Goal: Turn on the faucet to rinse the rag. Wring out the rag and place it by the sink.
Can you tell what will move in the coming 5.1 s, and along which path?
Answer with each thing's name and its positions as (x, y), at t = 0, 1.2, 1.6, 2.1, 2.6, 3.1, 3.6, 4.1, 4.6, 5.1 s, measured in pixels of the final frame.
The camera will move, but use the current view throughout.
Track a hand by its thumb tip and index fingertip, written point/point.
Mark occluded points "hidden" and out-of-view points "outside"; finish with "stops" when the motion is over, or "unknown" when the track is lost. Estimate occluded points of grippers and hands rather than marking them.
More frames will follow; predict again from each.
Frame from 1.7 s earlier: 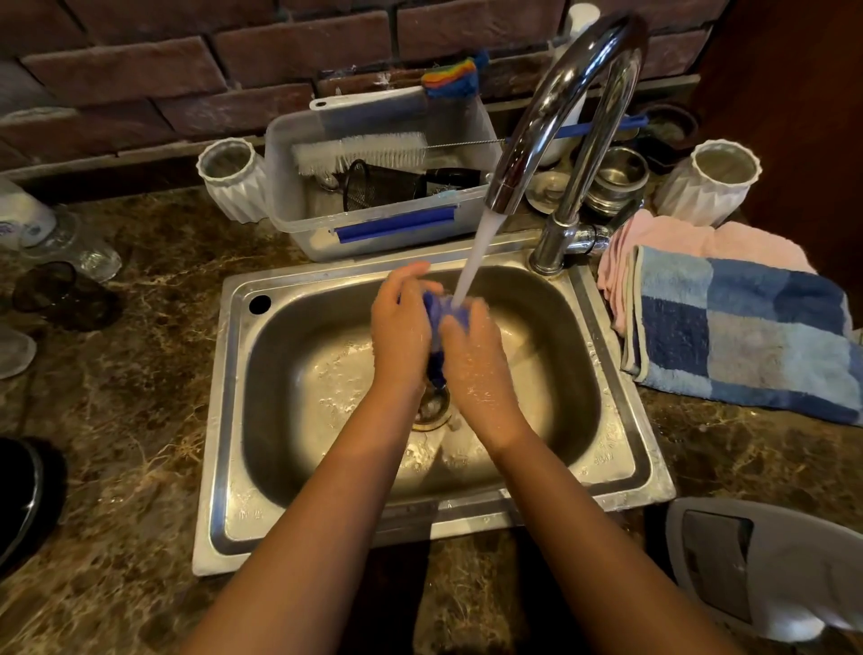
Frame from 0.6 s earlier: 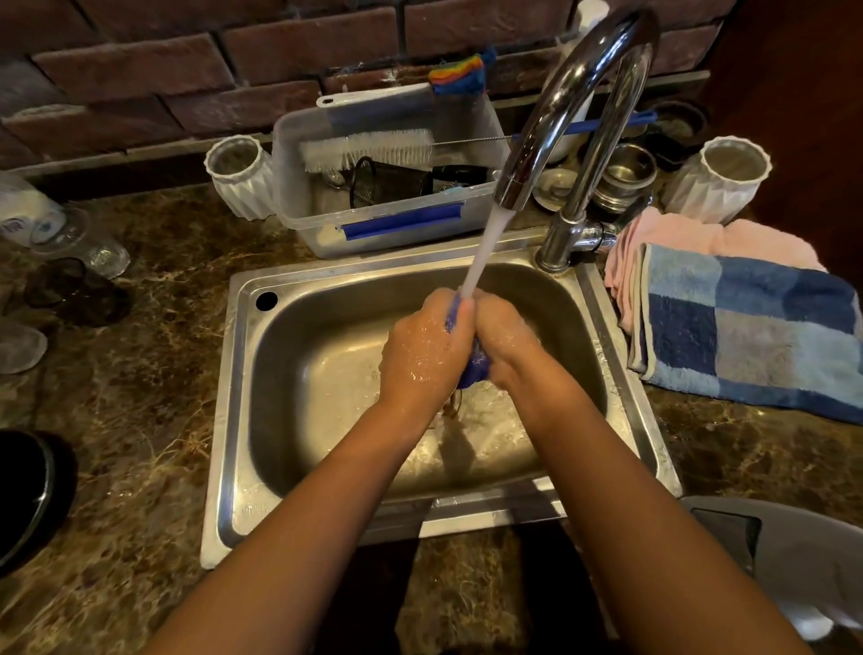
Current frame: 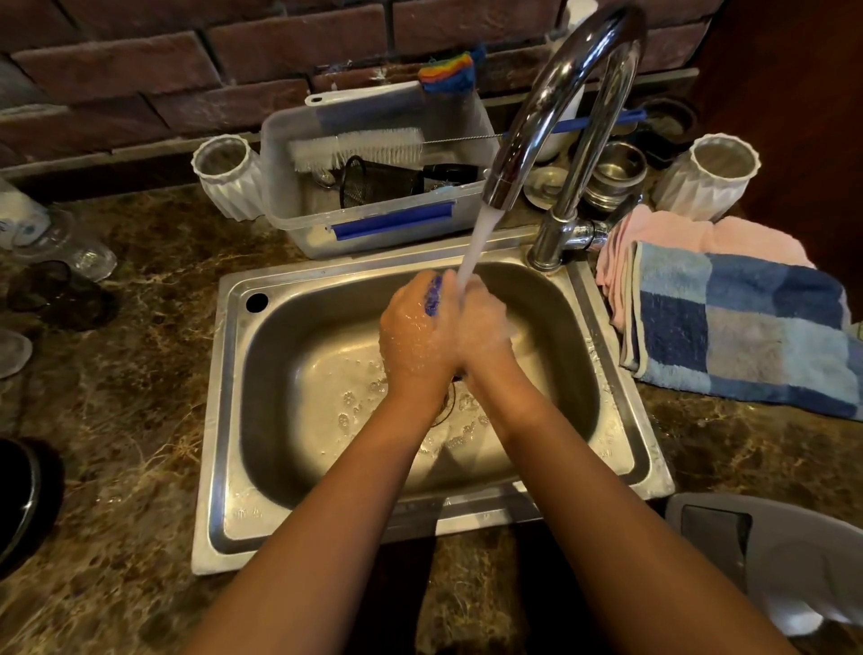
blue rag: (436, 300) (462, 342) (451, 340) (467, 335) (455, 337) (424, 345) (448, 401) (445, 393) (434, 399) (442, 383)
left hand: (453, 278)/(453, 284) (437, 296)/(446, 302) (426, 295)/(431, 298) (433, 323)/(433, 298) (413, 272)/(433, 248) (346, 332)/(366, 303) (414, 398)/(365, 262) (458, 414)/(480, 362) (454, 420)/(492, 399) (454, 438)/(446, 427)
right hand: (450, 285)/(443, 294) (597, 221)/(617, 188) (559, 232)/(592, 207) (505, 332)/(507, 304) (490, 381)/(503, 363) (460, 360)/(452, 339) (436, 383)/(417, 283) (442, 318)/(440, 246) (450, 323)/(441, 271) (472, 324)/(470, 290)

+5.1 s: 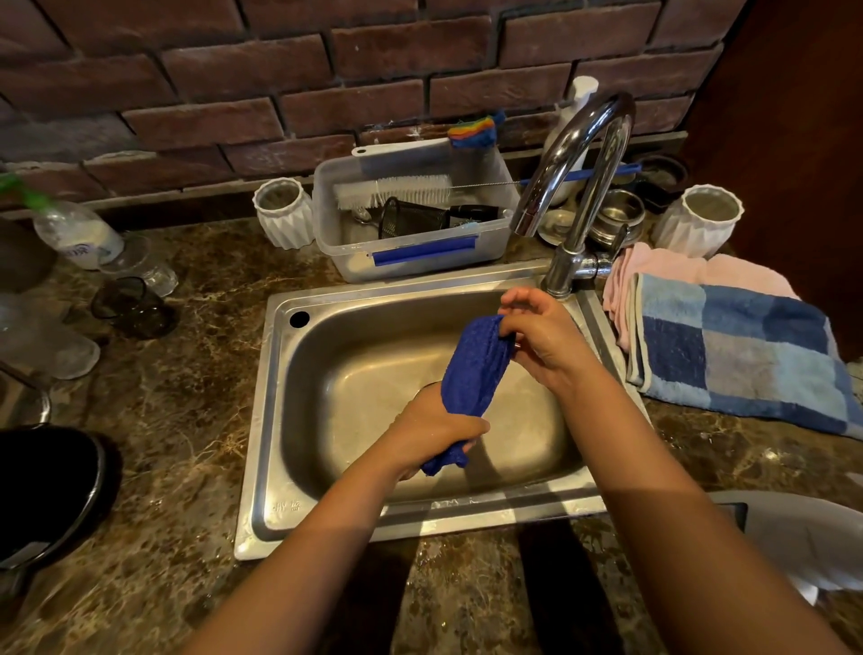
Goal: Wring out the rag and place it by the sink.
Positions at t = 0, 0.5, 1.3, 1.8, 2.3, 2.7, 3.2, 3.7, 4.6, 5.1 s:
blue rag: (471, 382) (455, 386) (480, 401) (457, 403) (451, 407) (447, 373) (445, 395) (432, 350) (456, 392) (441, 369)
left hand: (481, 431)/(473, 421) (469, 417)/(463, 409) (490, 441)/(489, 426) (478, 431)/(478, 416) (483, 427)/(483, 420) (448, 390)/(433, 381) (438, 378)/(453, 366) (438, 366)/(428, 365) (458, 413)/(451, 407) (431, 360)/(438, 341)
right hand: (496, 333)/(496, 303) (486, 391)/(478, 305) (461, 321)/(473, 342) (471, 400)/(480, 321) (456, 361)/(455, 348) (458, 391)/(459, 374) (430, 427)/(448, 418) (477, 368)/(487, 304) (477, 384)/(473, 357) (417, 397)/(434, 396)

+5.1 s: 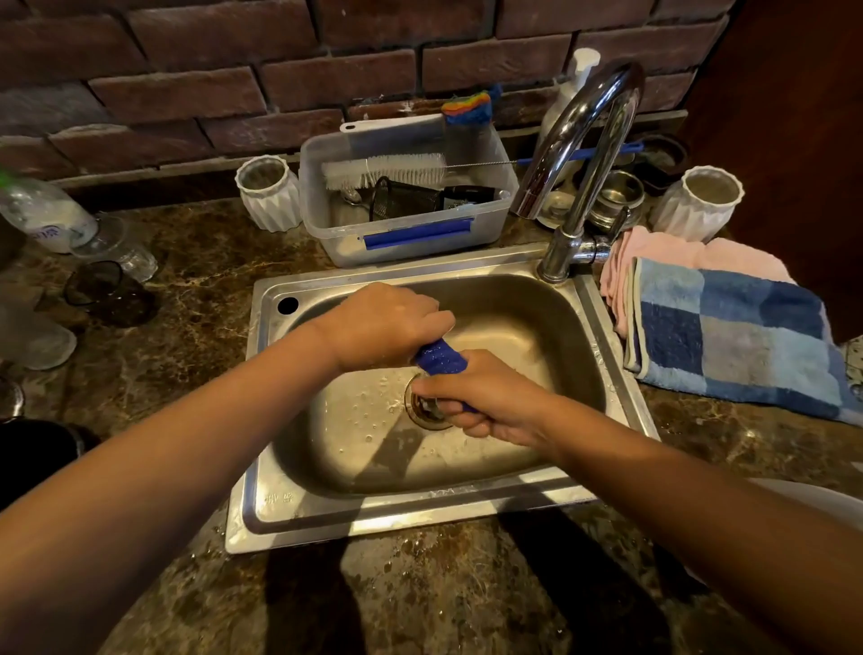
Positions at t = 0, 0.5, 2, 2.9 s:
blue rag: (438, 358) (431, 352) (473, 517) (476, 534)
left hand: (427, 349)/(435, 329) (450, 334)/(439, 317) (435, 496)/(455, 474) (427, 576)/(464, 526)
right hand: (414, 388)/(431, 386) (404, 375)/(438, 388) (471, 528)/(454, 522) (502, 538)/(504, 515)

